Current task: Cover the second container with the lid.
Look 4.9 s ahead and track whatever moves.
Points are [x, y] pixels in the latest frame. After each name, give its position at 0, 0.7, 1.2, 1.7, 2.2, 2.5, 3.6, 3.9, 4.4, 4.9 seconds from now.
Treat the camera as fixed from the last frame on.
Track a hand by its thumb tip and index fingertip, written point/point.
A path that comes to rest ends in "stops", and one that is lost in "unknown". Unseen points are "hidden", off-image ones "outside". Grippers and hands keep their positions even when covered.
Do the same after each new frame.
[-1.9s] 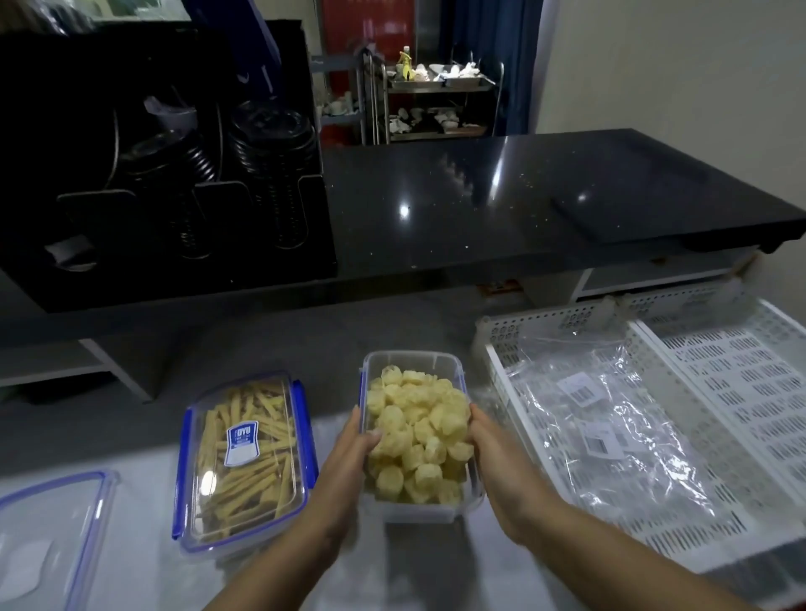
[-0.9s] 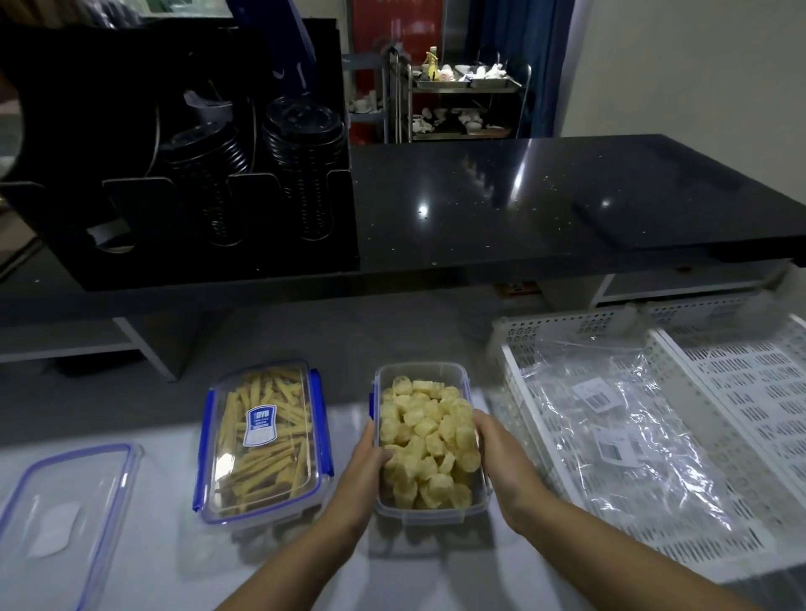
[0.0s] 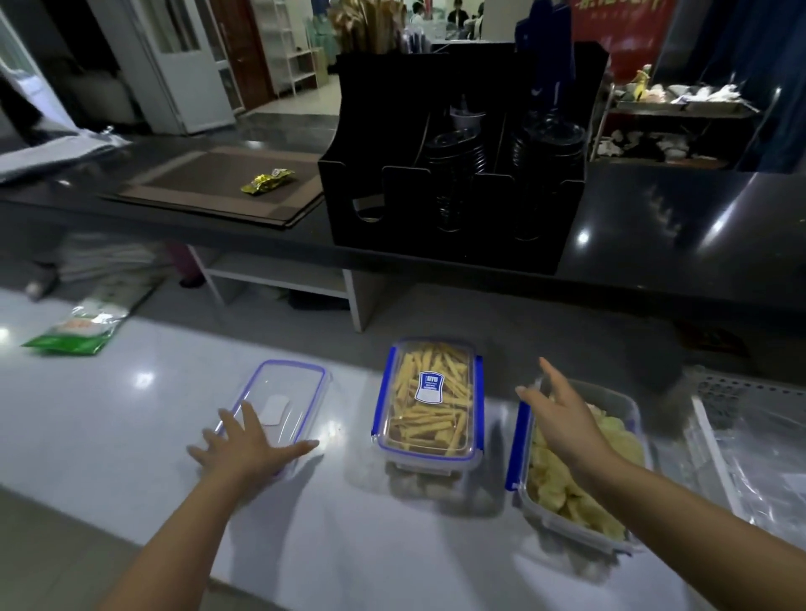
clear lid with blue rim: [271, 416] [371, 371] [575, 369] [601, 459] [576, 445] [583, 442] [582, 565] [574, 579] [578, 534] [591, 510]
left hand: [316, 436]/[242, 403] [380, 403]/[333, 350] [577, 392]/[582, 403] [569, 442]/[578, 405] [571, 452]/[567, 420] [580, 451]/[568, 406] [562, 577]/[531, 495] [557, 589]/[517, 498] [567, 547]/[536, 465] [581, 520]/[564, 450]
right hand: [519, 382]/[542, 351] [500, 378]/[509, 354] [606, 384]/[571, 382] [656, 485]/[641, 462] [634, 463]/[625, 440] [640, 463]/[647, 427] outside/[673, 558] outside/[662, 569] [648, 580]/[664, 523] [658, 548]/[679, 502]

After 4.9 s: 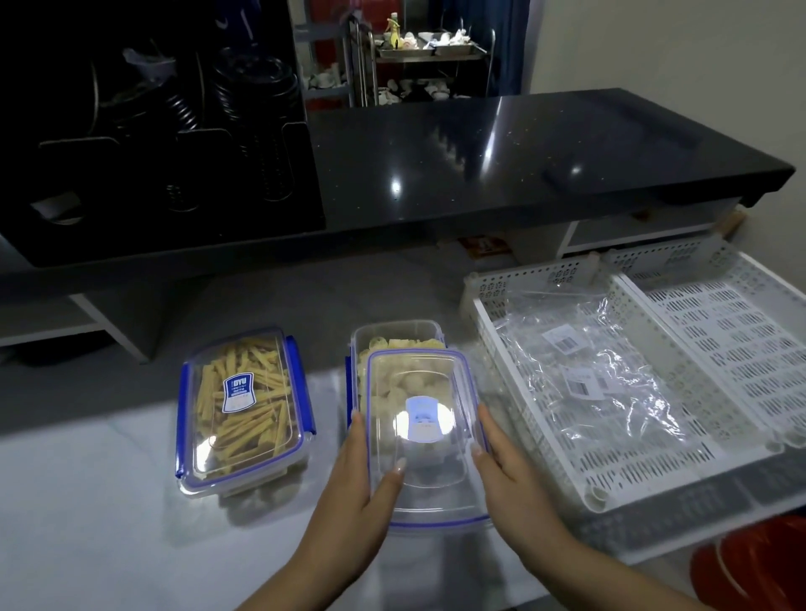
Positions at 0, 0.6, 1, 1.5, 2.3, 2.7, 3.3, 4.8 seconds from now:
clear lid with blue rim: [423, 435] [403, 394] [400, 387] stops
left hand: [405, 453]/[373, 398] [388, 412]/[354, 367] [391, 397]/[354, 359] [380, 382]/[354, 356] [373, 378]/[369, 338] [421, 365]/[393, 328] [432, 372]/[421, 331] [411, 354]/[391, 315]
right hand: [472, 440]/[475, 396] [449, 401]/[447, 360] [442, 389]/[441, 352] [444, 383]/[440, 344] [443, 381]/[437, 349] [444, 382]/[441, 350] [439, 380]/[464, 351] [434, 384]/[428, 342]

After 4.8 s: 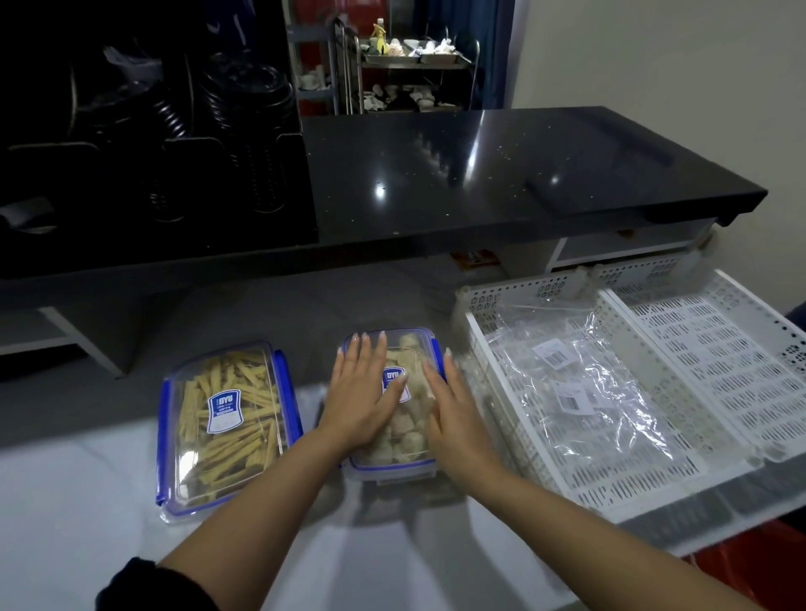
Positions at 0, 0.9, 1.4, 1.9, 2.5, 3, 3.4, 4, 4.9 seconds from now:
clear container of pale yellow chunks: [392, 408] [392, 408] [392, 408] [392, 408] [392, 408] [392, 408] [378, 417] [390, 442] [393, 435]
clear lid with blue rim: [392, 398] [395, 400] [393, 399] [392, 396] [394, 397] [394, 397] [377, 405] [389, 431] [393, 425]
lidded container of yellow sticks: [225, 428] [225, 428] [225, 428] [225, 428] [225, 428] [223, 430] [243, 446] [255, 467] [259, 480]
left hand: [405, 372]/[383, 329] [356, 376]/[353, 394] [354, 372]/[340, 370] [347, 379]/[339, 370] [354, 375]/[349, 372] [254, 426]/[198, 388] [272, 449]/[216, 403] [285, 476]/[228, 418] [278, 445]/[218, 411]
right hand: [427, 400]/[421, 357] [353, 426]/[350, 375] [351, 425]/[375, 362] [359, 425]/[377, 357] [360, 418]/[379, 357] [399, 409]/[437, 354] [384, 416]/[407, 359] [396, 447]/[412, 387] [404, 443]/[412, 395]

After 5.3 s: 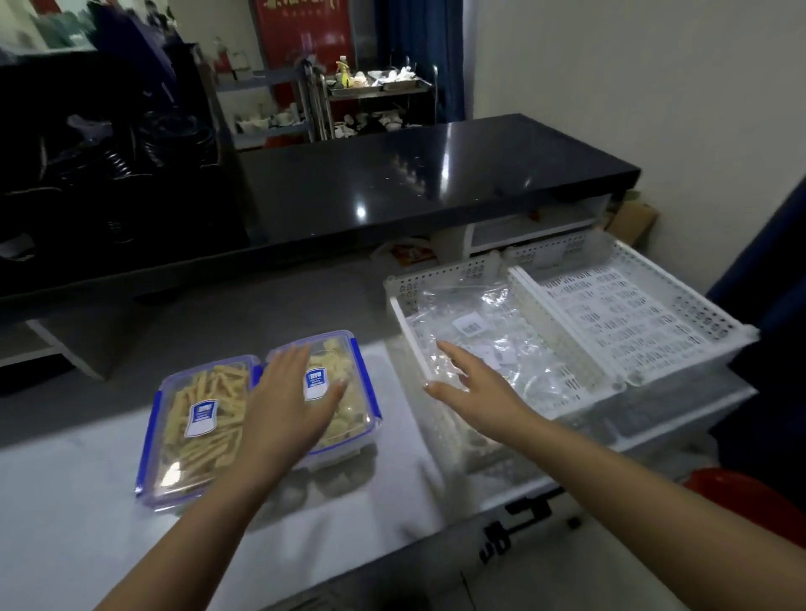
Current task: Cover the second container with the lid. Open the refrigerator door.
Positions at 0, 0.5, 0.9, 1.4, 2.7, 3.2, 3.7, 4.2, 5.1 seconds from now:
left hand: [339, 378]/[307, 344] [725, 406]/[687, 343] outside outside outside outside outside unknown
right hand: [425, 380]/[436, 334] outside outside outside outside outside outside unknown

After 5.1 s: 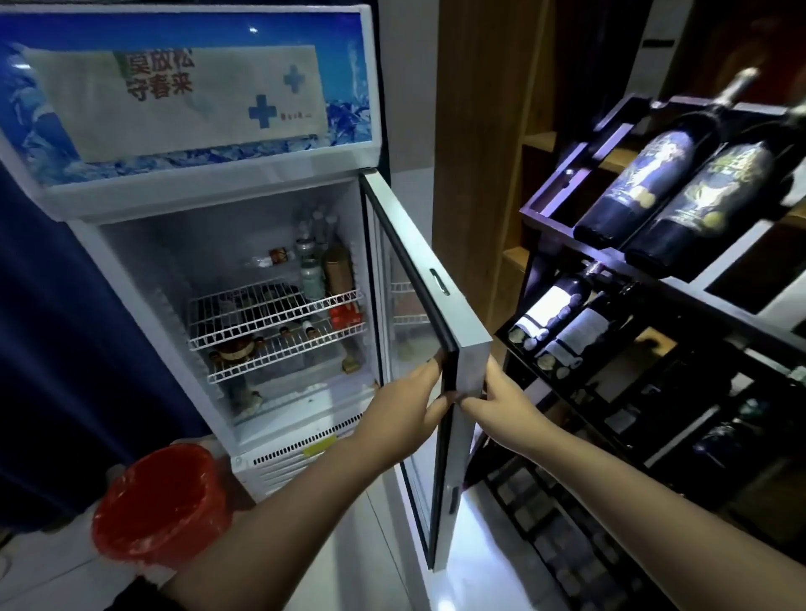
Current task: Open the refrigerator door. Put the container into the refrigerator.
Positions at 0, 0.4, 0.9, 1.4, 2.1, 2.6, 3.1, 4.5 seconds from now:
glass refrigerator door: [416, 359] [428, 355] [437, 342] stops
left hand: [458, 390]/[455, 342] [519, 378]/[509, 347] [501, 444]/[482, 371] outside unknown
right hand: [459, 396]/[449, 345] [512, 389]/[509, 328] [497, 470]/[502, 378] outside/[136, 575] unknown

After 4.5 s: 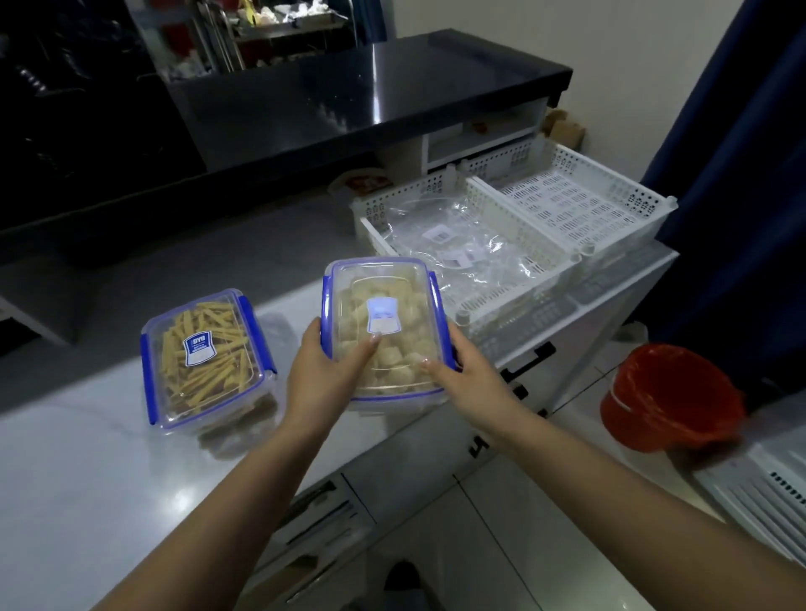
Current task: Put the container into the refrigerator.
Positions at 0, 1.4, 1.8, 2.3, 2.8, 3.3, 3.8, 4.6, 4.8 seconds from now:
clear container of pale yellow chunks: [384, 336] outside outside outside outside outside outside outside outside
clear lid with blue rim: [384, 325] outside outside outside outside outside outside outside outside
left hand: [382, 332]/[352, 316] outside outside outside outside outside outside outside outside
right hand: [418, 357]/[420, 314] outside outside outside outside outside outside outside outside

